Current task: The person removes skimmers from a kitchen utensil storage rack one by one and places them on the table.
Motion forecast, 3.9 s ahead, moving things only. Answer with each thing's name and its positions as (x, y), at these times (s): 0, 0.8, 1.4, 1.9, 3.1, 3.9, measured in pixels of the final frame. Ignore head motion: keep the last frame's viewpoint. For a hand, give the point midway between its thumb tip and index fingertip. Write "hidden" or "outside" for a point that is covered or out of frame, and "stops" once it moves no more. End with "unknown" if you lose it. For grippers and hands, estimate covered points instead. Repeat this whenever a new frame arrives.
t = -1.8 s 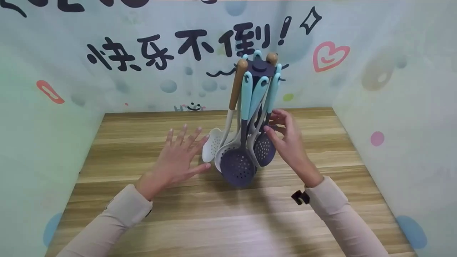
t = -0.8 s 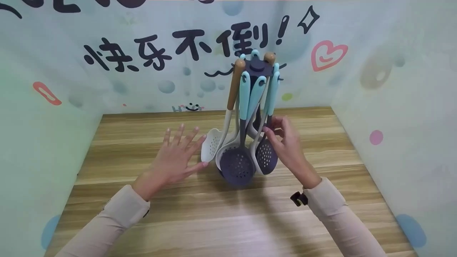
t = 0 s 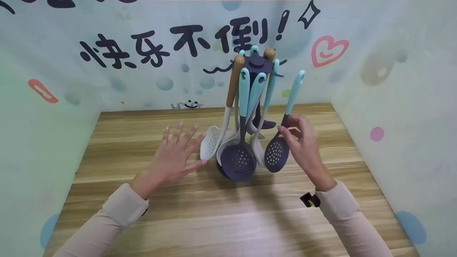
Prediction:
dark skimmer with teal handle: (285, 124) (286, 137) (277, 140) (274, 143) (270, 142) hidden
right hand: (281, 118) (284, 131) (276, 133) (271, 141) (298, 100) (253, 103)

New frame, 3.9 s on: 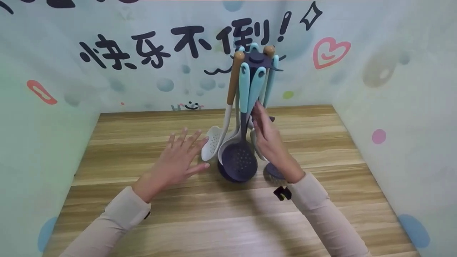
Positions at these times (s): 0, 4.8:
white skimmer with teal handle: (246, 121) (253, 126)
left hand: (207, 146) (265, 97)

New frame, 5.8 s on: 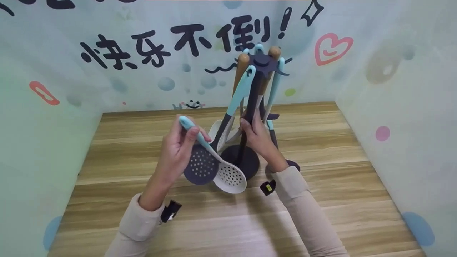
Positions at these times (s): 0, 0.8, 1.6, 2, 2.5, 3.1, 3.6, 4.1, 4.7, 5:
white skimmer with teal handle: (214, 155) (186, 144) (201, 130) (197, 132) (199, 135) (205, 139) stops
dark skimmer with teal handle: (223, 126) (223, 126) (223, 126) (223, 126) (223, 126) (223, 126) (223, 126) (223, 126) (245, 119) (243, 119)
left hand: (197, 123) (159, 120) (193, 106) (189, 124) (202, 141) (208, 147) (205, 133) (221, 109) (244, 114) (245, 114)

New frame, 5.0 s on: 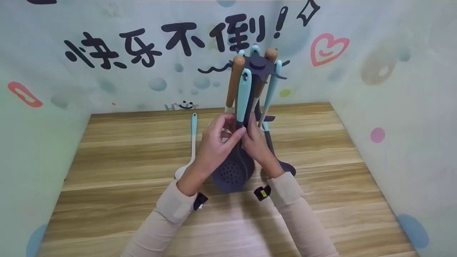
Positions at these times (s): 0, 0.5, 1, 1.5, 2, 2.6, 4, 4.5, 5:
dark skimmer with teal handle: (239, 131) (222, 127) (212, 128) (203, 125) (190, 122) (162, 131) (161, 145) (164, 148) (162, 148)
left hand: (240, 118) (225, 116) (218, 114) (213, 111) (193, 107) (164, 113) (167, 138) stops

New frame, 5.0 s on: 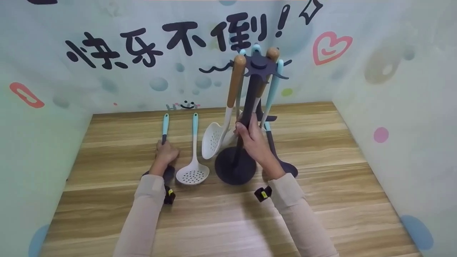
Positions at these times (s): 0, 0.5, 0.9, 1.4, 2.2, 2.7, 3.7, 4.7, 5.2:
white skimmer with wooden handle: (228, 111) (228, 111) (228, 111) (229, 112) (231, 120) (234, 125) (177, 119) (111, 135) (115, 140)
left hand: (170, 141) (184, 115) (215, 103) (229, 105) (232, 113) (236, 119) (180, 113) (111, 123) (118, 132)

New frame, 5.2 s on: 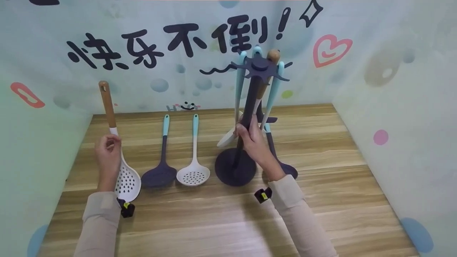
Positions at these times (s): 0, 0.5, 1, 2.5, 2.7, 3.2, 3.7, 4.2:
white skimmer with wooden handle: (116, 141) (125, 147) (131, 154) (141, 154) stops
left hand: (118, 133) (128, 146) (136, 152) (153, 147) (160, 131) (212, 81) (253, 70) (252, 68)

